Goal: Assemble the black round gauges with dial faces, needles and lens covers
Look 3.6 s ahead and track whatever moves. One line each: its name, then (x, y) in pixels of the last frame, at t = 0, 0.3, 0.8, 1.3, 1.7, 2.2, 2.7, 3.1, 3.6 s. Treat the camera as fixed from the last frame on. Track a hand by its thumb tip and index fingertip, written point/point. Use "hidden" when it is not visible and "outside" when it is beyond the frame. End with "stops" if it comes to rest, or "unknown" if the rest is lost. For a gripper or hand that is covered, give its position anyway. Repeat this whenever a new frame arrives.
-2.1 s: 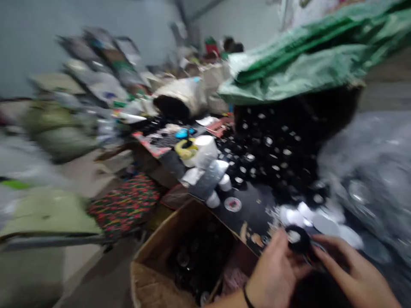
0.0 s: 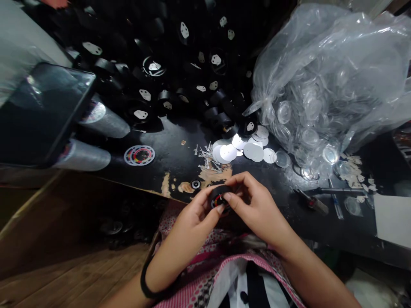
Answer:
black round gauge housing: (220, 198) (184, 198) (172, 187) (204, 185) (234, 185) (242, 186) (239, 192) (241, 191) (237, 196)
colourful ring dial face: (220, 202) (184, 199) (172, 185) (204, 184) (234, 183) (244, 188) (245, 196) (245, 195) (242, 200)
small white gauge needle: hidden hidden (200, 171) (224, 184) (240, 187) (244, 191) (244, 198) (246, 198) (243, 202)
left hand: (223, 203)/(225, 188) (186, 197)/(184, 189) (175, 183)/(180, 176) (202, 184)/(207, 175) (235, 183)/(232, 172) (247, 190)/(243, 179) (246, 203)/(240, 188) (247, 198)/(244, 187) (239, 203)/(237, 187)
right hand: (228, 194)/(227, 188) (211, 172)/(209, 174) (204, 170)/(203, 174) (227, 182)/(230, 188) (244, 187)/(242, 193) (253, 191)/(252, 200) (252, 196)/(250, 205) (254, 196)/(255, 206) (252, 199)/(250, 208)

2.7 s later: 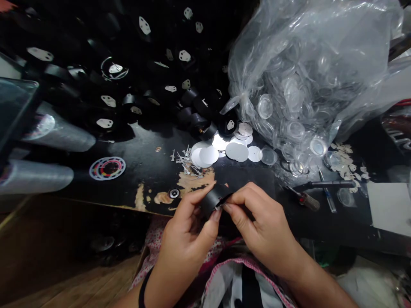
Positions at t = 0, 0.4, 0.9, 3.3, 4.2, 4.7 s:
black round gauge housing: (215, 199) (216, 198) (213, 204) (239, 197) (244, 194) (239, 198)
colourful ring dial face: (222, 203) (220, 203) (220, 208) (240, 203) (244, 193) (239, 197)
small white gauge needle: (220, 206) (221, 206) (219, 211) (239, 206) (261, 184) (245, 209)
left hand: (223, 211)/(216, 194) (223, 206)/(219, 194) (216, 212)/(213, 193) (245, 204)/(244, 187) (247, 194)/(249, 191) (245, 198)/(243, 189)
right hand: (228, 202)/(227, 213) (230, 203)/(231, 215) (229, 206)/(227, 217) (322, 206)/(317, 192) (265, 190)/(266, 194) (252, 213)/(251, 214)

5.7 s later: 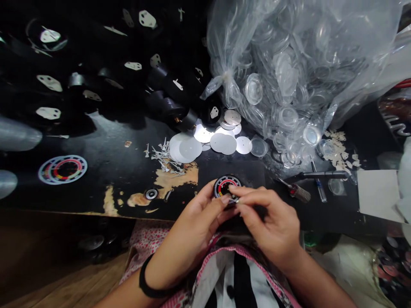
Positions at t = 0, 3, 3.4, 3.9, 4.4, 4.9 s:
black round gauge housing: (227, 190) (221, 179) (215, 185) (202, 179) (200, 180) (200, 184)
colourful ring dial face: (227, 188) (227, 180) (223, 186) (213, 179) (232, 173) (232, 173)
blue-handled screwdriver: (319, 183) hidden (269, 203) (254, 201) (246, 186) (260, 177)
small white gauge needle: (234, 200) (242, 163) stops
left hand: (233, 189)/(234, 182) (221, 186)/(216, 158) (216, 200)/(211, 164) (209, 191)/(197, 162) (199, 180)/(197, 163) (190, 182)/(202, 168)

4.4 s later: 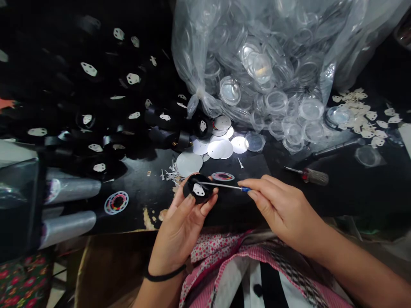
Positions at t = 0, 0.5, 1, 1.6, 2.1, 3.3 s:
black round gauge housing: (198, 189) (197, 193) (208, 198) (209, 197) (203, 212) (201, 198)
blue-handled screwdriver: (231, 187) (242, 175) (204, 196) (202, 204) (209, 208) (199, 197)
small metal plate with holes: (198, 190) (196, 196) (212, 202) (211, 203) hidden hidden
left hand: (194, 190)/(195, 175) (185, 194)/(197, 179) (208, 209)/(203, 185) (199, 198)/(208, 189) (189, 199)/(210, 202) (187, 193)/(202, 196)
right hand: (252, 192)/(239, 185) (242, 197)/(232, 188) (212, 205)/(210, 196) (216, 202)/(203, 197) (208, 204)/(211, 205) (206, 195)/(209, 190)

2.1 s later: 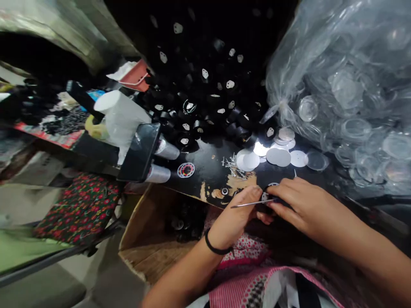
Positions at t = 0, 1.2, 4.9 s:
black round gauge housing: (265, 202) (259, 191) hidden
blue-handled screwdriver: (260, 202) (249, 190) outside
left hand: (262, 187)/(269, 197) (259, 182)/(263, 189) unknown
right hand: (271, 198)/(269, 200) (262, 191)/(262, 187) (305, 166)/(301, 166)

